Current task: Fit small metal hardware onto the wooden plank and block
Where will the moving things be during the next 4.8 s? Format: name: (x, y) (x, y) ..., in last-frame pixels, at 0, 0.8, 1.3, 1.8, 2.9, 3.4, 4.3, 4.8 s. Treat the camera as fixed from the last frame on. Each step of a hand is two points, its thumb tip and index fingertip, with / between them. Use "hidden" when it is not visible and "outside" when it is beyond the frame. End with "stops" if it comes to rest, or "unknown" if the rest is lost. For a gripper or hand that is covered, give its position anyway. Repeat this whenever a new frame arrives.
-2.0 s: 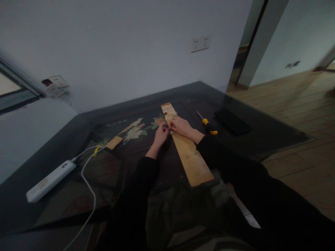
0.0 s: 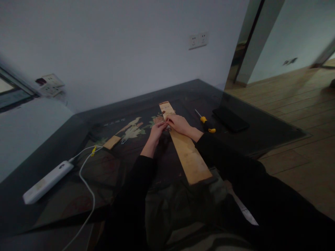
small metal hinge: (169, 127) (167, 127) (170, 128) (170, 128) (170, 129) (171, 129) (110, 141) (108, 150)
left hand: (169, 124)/(169, 124) (166, 125)/(167, 123) (170, 126)/(168, 124) (172, 128)/(170, 126) (171, 128)/(171, 126) (170, 127)/(170, 125) (113, 140)/(113, 138) (108, 152)/(111, 151)
right hand: (167, 122)/(166, 122) (168, 114)/(169, 116) (171, 119)/(168, 117) (170, 129)/(171, 128) (171, 130)/(171, 130) (168, 123)/(170, 122) (163, 123)/(161, 123) (123, 142)/(119, 144)

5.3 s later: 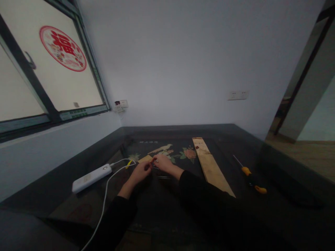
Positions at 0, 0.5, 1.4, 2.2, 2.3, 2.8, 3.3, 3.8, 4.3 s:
long wooden plank: (210, 169) (216, 180) (200, 174) (176, 164) (175, 164) (176, 165) (178, 167) stops
left hand: (151, 167)/(151, 170) (153, 166)/(153, 167) (163, 169)/(162, 164) (156, 164)/(156, 161) (154, 165)/(154, 162) (155, 163)/(156, 159) (154, 159)/(154, 156) (159, 174)/(157, 172) (161, 170)/(160, 171)

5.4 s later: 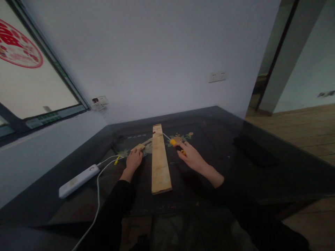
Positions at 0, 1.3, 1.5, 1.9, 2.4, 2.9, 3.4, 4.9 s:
yellow and black screwdriver: (176, 145) (147, 140) (138, 142) (137, 148) stops
left hand: (140, 153)/(142, 149) (151, 144)/(151, 142) (139, 144)/(140, 146) (137, 149)/(135, 151) (137, 150)/(135, 149) (136, 150)/(133, 147) (152, 146)/(152, 142) (199, 193)/(192, 194)
right hand: (179, 151)/(174, 147) (167, 161)/(168, 147) (167, 163)/(166, 152) (167, 165)/(166, 158) (168, 165)/(166, 160) (168, 166)/(166, 161) (178, 159)/(175, 155) (193, 173)/(198, 177)

